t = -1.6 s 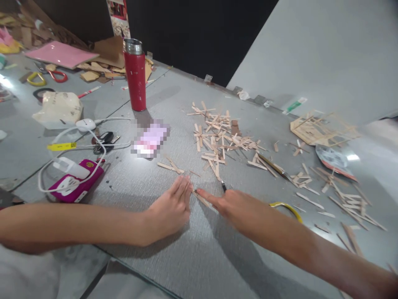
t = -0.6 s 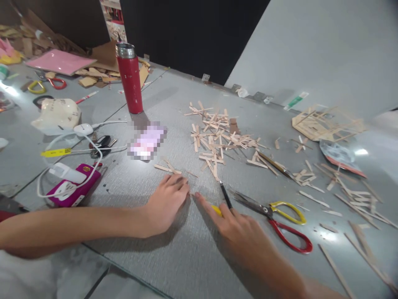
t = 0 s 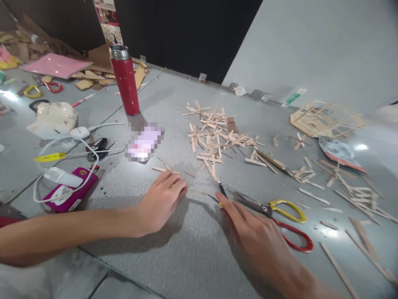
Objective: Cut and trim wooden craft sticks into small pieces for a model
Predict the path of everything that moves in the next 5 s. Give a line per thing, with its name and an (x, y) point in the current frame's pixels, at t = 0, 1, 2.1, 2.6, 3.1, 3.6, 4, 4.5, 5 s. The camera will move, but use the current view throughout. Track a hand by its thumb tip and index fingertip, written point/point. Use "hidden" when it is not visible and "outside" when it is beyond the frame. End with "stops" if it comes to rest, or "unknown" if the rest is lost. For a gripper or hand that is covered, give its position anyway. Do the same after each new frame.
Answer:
wooden craft stick: (198, 193) (205, 201) (193, 203) (192, 203) (192, 203) (196, 205) (194, 204) stops
yellow utility knife: (223, 207) (231, 215) (217, 219) (215, 216) (215, 217) (226, 215) (220, 216) (215, 215) (214, 215)
left hand: (182, 188)/(184, 195) (187, 197)/(196, 203) (189, 198)/(184, 207) (188, 199)/(183, 208) stops
right hand: (240, 215)/(218, 194) (240, 225)/(230, 201) (232, 228)/(201, 206) (230, 226)/(198, 205) (225, 224)/(197, 206) (243, 228)/(204, 202) (239, 231)/(200, 204) (228, 224)/(198, 205) (226, 220)/(196, 205)

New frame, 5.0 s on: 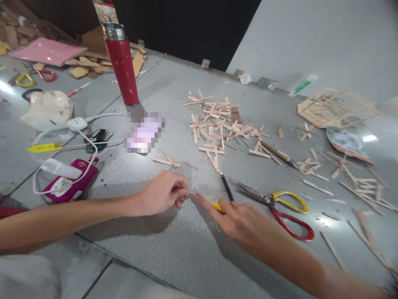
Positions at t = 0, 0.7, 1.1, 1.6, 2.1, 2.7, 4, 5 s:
wooden craft stick: (193, 195) (192, 194) (197, 194) (196, 193) (194, 193) (194, 192) (203, 170) (222, 214)
yellow utility knife: (216, 206) (217, 207) (220, 206) (218, 200) (215, 201) (217, 203) (230, 203) (239, 193)
left hand: (190, 191)/(184, 201) (188, 192)/(181, 201) (188, 193)/(180, 202) (183, 192)/(177, 201) (176, 195)/(177, 201) (179, 192)/(176, 202) (195, 183)/(195, 183) (203, 214)/(212, 222)
right hand: (228, 211)/(198, 197) (230, 209)/(201, 193) (228, 206)/(219, 205) (225, 199)/(217, 203) (229, 208)/(214, 210) (230, 206)/(218, 207) (238, 202)/(232, 203) (226, 204)/(218, 223)

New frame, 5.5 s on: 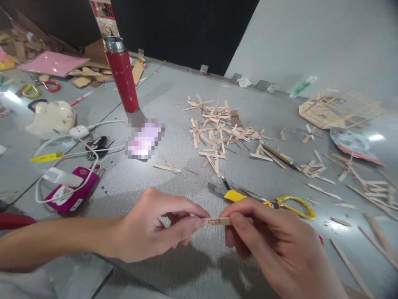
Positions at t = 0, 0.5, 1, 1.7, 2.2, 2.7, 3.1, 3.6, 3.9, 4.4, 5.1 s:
wooden craft stick: (220, 221) (197, 203) (194, 200) stops
slim brass craft knife: (282, 157) (282, 157) (282, 157) (282, 157) (282, 157) (283, 154) (284, 150) (210, 205) (206, 207) stops
left hand: (199, 221)/(210, 225) (185, 196)/(175, 208) (183, 196)/(175, 206) (183, 196)/(178, 207) (182, 196)/(179, 207) (185, 195)/(179, 206) stops
right hand: (226, 213)/(220, 236) (290, 162)/(280, 157) (297, 159)/(304, 176) (281, 156)/(290, 120) (252, 216)/(216, 256) (264, 149)/(262, 145) (273, 153)/(276, 148) (220, 213)/(206, 205) (214, 208)/(212, 215) stops

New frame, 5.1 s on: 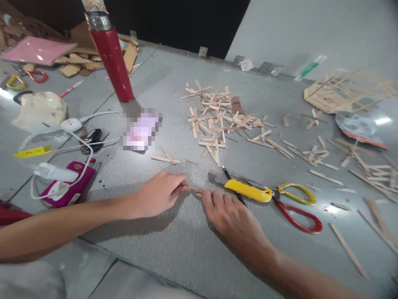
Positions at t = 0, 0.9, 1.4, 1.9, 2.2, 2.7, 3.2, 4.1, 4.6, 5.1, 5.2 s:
wooden craft stick: (195, 190) (195, 185) (196, 184) (196, 177) (200, 180) (213, 195) (215, 201) (195, 182) (194, 182) stops
slim brass craft knife: (206, 197) (210, 199) (209, 198) (208, 190) (208, 191) (212, 208) (212, 210) (203, 189) (202, 187) stops
left hand: (185, 189)/(178, 197) (186, 187)/(179, 196) (185, 186)/(179, 195) (184, 184)/(181, 191) (183, 190)/(188, 189) (186, 209)/(197, 204) (187, 211)/(191, 201) (184, 181)/(176, 197) (185, 183)/(175, 199) (181, 187)/(173, 198) (182, 185)/(173, 198)
right hand: (217, 200)/(212, 204) (219, 198)/(211, 200) (218, 197)/(211, 198) (204, 190)/(208, 192) (208, 187)/(206, 191) (206, 201)/(202, 206) (207, 204)/(203, 214) (218, 193)/(207, 185) (217, 188)/(210, 190) (205, 185)/(199, 198) (208, 181)/(204, 194)

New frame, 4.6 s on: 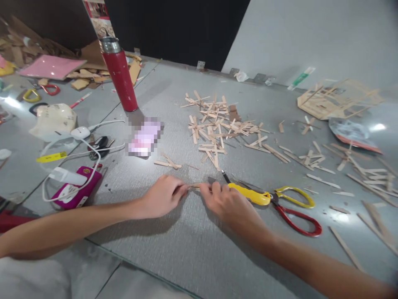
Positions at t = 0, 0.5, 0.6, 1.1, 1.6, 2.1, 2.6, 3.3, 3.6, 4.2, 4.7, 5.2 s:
wooden craft stick: (195, 185) (193, 184) (193, 184) (191, 179) (194, 177) (200, 182) (201, 185) (192, 176) (196, 179) stops
slim brass craft knife: (203, 190) (201, 190) (202, 189) (201, 190) (200, 191) (208, 190) (212, 193) (204, 190) (207, 190) (203, 188) stops
left hand: (187, 186)/(178, 201) (183, 190)/(175, 201) (184, 189)/(175, 201) (184, 188)/(176, 201) (183, 185)/(180, 196) (187, 189)/(180, 201) (187, 194)/(187, 201) (185, 188)/(183, 198) (186, 189)/(184, 198) (185, 186)/(180, 196) (184, 186)/(178, 197) (185, 184)/(182, 195)
right hand: (217, 192)/(211, 194) (206, 188)/(200, 201) (208, 185)/(205, 197) (205, 189)/(198, 196) (192, 184)/(200, 200) (202, 187)/(216, 201) (206, 191)/(221, 203) (198, 186)/(209, 200) (199, 186)/(215, 200) (195, 183)/(207, 201) (196, 181)/(209, 198) (200, 182)/(212, 197)

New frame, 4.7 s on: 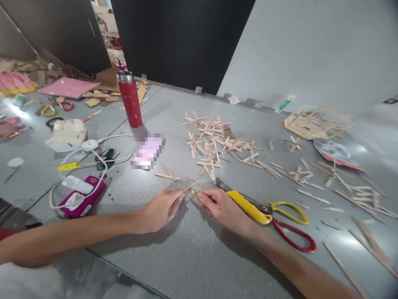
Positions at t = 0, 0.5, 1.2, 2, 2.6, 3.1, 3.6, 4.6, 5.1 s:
left hand: (183, 197)/(177, 207) (184, 196)/(181, 206) (179, 192)/(180, 198) (183, 194)/(180, 203) (183, 198)/(180, 208) (182, 198)/(181, 208) (182, 197)/(181, 207) (181, 197)/(182, 206) (182, 196)/(177, 207)
right hand: (194, 192)/(206, 209) (198, 193)/(209, 209) (197, 198)/(191, 186) (195, 192)/(205, 206) (197, 195)/(212, 208) (195, 194)/(208, 208) unknown

